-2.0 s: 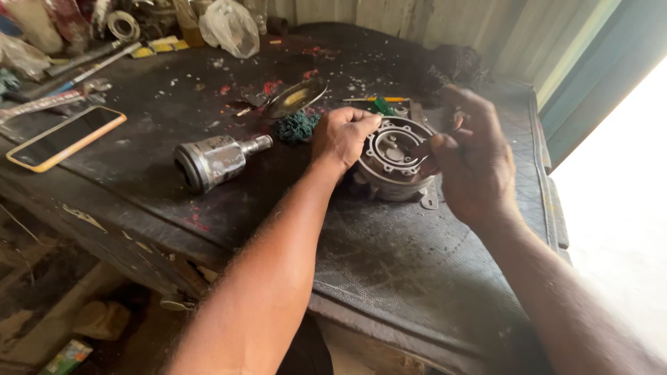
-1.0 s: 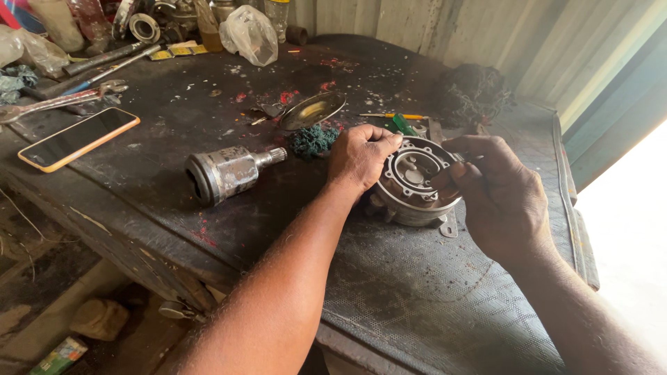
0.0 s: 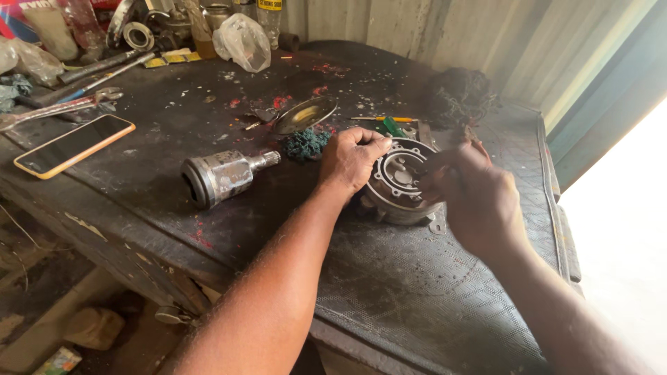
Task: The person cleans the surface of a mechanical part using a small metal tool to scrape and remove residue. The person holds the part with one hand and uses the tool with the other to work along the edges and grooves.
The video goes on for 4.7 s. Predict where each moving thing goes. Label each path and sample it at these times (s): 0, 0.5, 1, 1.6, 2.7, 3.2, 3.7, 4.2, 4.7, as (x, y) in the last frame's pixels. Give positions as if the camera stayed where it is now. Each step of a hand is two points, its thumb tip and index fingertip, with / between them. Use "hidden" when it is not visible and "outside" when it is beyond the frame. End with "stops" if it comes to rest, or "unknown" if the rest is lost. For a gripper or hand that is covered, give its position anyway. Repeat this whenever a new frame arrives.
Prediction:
round metal housing with concentric rings: (404, 177) (407, 176) (425, 172) (428, 203) (409, 141) (409, 142) (408, 141) stops
thin metal pick: (425, 180) (485, 165) (540, 152) (536, 158) (443, 253) (445, 257) (446, 261) (476, 228) (472, 216)
left hand: (389, 142)/(384, 144) (400, 145)/(375, 154) (426, 168)/(411, 115) (419, 236)/(417, 170) (390, 117)/(380, 128) (392, 117)/(380, 128) (392, 119)/(382, 129) (404, 111)/(392, 103) (406, 92)/(403, 87)
right hand: (438, 166)/(430, 161) (470, 157)/(465, 143) (528, 155)/(527, 141) (524, 162)/(525, 144) (463, 262)/(455, 246) (479, 274)/(473, 261) (476, 271)/(469, 257) (490, 231)/(494, 225) (482, 215)/(481, 209)

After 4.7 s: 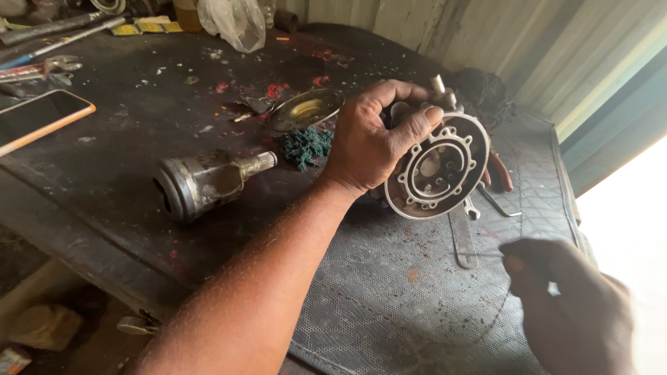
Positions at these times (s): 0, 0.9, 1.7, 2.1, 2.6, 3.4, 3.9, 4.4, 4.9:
thin metal pick: (494, 255) (461, 207) (448, 202) hidden hidden hidden hidden (451, 204) (447, 205)
left hand: (438, 111)/(431, 103) (418, 97)/(410, 98) (429, 100)/(420, 95) (416, 95)/(410, 98) (426, 96)/(420, 95) (422, 97)/(416, 97) (422, 100)/(412, 99) (422, 101)/(415, 103) (412, 98)/(406, 101)
right hand: (506, 257)/(505, 249) (486, 214)/(482, 203) (476, 205)/(465, 200) (446, 220)/(432, 213) (445, 228)/(430, 222) (456, 221)/(432, 216) (462, 221)/(440, 214) (469, 203)/(451, 196) (471, 215)/(448, 203)

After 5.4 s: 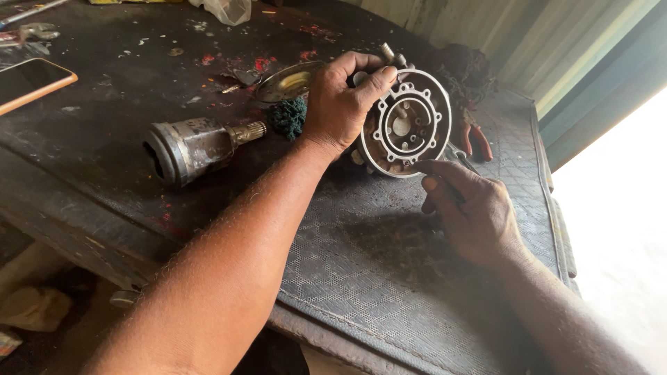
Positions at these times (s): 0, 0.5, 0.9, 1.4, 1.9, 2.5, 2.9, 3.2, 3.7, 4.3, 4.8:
round metal housing with concentric rings: (403, 122) (412, 128) (411, 127) (417, 133) (420, 127) (419, 132) (397, 122) (410, 125) stops
thin metal pick: (419, 168) (416, 176) (420, 175) (424, 176) (429, 176) (420, 180) (416, 169) (433, 172) (433, 169) stops
left hand: (392, 71)/(386, 75) (406, 79)/(403, 73) (406, 81)/(405, 71) (422, 98)/(409, 61) (425, 86)/(414, 68) (427, 92)/(418, 74) (382, 71)/(376, 84) (400, 69)/(392, 75) (404, 69)/(388, 74) stops
right hand: (428, 184)/(424, 168) (423, 185)/(416, 174) (427, 182)/(420, 171) (416, 193)/(407, 182) (439, 183)/(431, 180) (429, 188)/(424, 179) (428, 175)/(424, 171) (456, 173)/(444, 173) (457, 167)/(443, 175) (448, 173)/(441, 172) (453, 168)/(439, 171)

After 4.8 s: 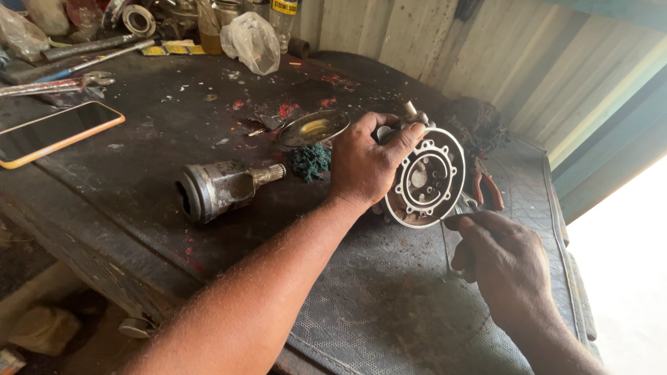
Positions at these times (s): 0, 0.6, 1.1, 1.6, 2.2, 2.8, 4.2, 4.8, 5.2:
round metal housing with concentric rings: (422, 175) (424, 175) (423, 174) (430, 179) (437, 182) (434, 181) (443, 184) (448, 189) (434, 179)
left hand: (421, 127)/(403, 128) (421, 126)/(404, 127) (428, 126)/(405, 127) (443, 133)/(411, 126) (462, 148)/(426, 131) (446, 138)/(411, 128) (453, 147)/(432, 133) (466, 157)/(439, 132) (434, 137)/(425, 128)
right hand: (466, 221)/(452, 223) (456, 233)/(454, 220) (455, 233)/(455, 222) (459, 238)/(458, 226) (450, 237)/(445, 231) stops

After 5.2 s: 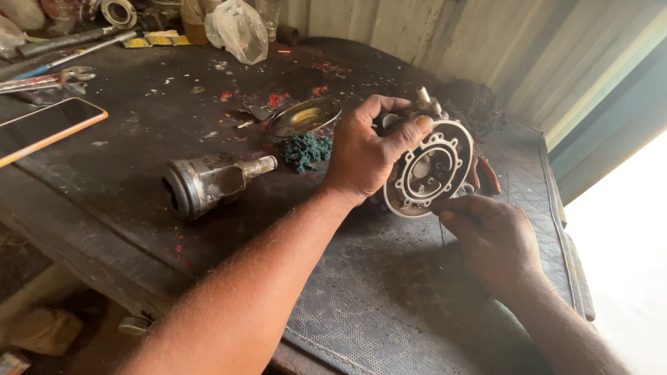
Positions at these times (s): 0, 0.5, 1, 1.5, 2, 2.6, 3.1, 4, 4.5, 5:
round metal housing with concentric rings: (426, 165) (424, 164) (425, 164) (421, 164) (420, 163) (417, 163) (418, 159) (422, 165) (423, 170) (420, 177)
left hand: (424, 122)/(416, 113) (420, 121)/(411, 110) (422, 121)/(412, 110) (414, 120)/(399, 112) (412, 118)/(403, 110) (410, 117)/(398, 113) (406, 115)/(395, 113) (420, 119)/(399, 114) (419, 119)/(405, 121) (425, 125)/(428, 111)
right hand: (445, 218)/(441, 209) (445, 220)/(440, 213) (444, 215)/(436, 211) (430, 213)/(428, 207) (438, 215)/(430, 206) (438, 211)/(433, 205) (448, 214)/(446, 212) (440, 209)/(441, 202) (434, 221)/(432, 214) (433, 222)/(435, 216)

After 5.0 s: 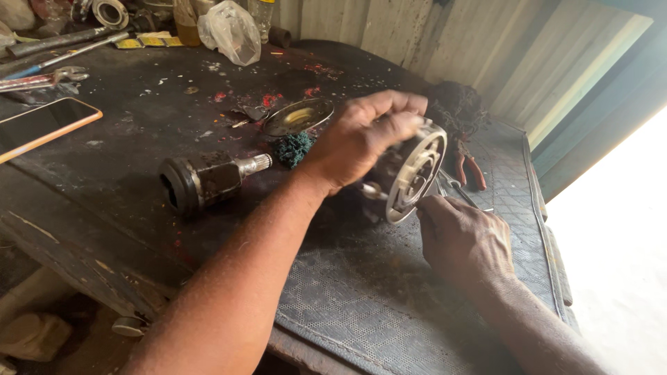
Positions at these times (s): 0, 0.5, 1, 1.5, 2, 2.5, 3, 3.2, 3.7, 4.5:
round metal housing with concentric rings: (406, 170) (385, 168) (381, 165) (383, 168) (384, 170) (390, 170) (395, 173) (398, 174) (396, 170) (401, 173)
left hand: (410, 121)/(414, 109) (384, 104)/(383, 100) (369, 108)/(387, 110) (368, 106)/(391, 109) (367, 109)/(396, 109) (383, 114)/(402, 111) (389, 115)/(410, 113) (393, 117)/(414, 114) (383, 111)/(402, 109) (389, 118)/(411, 112)

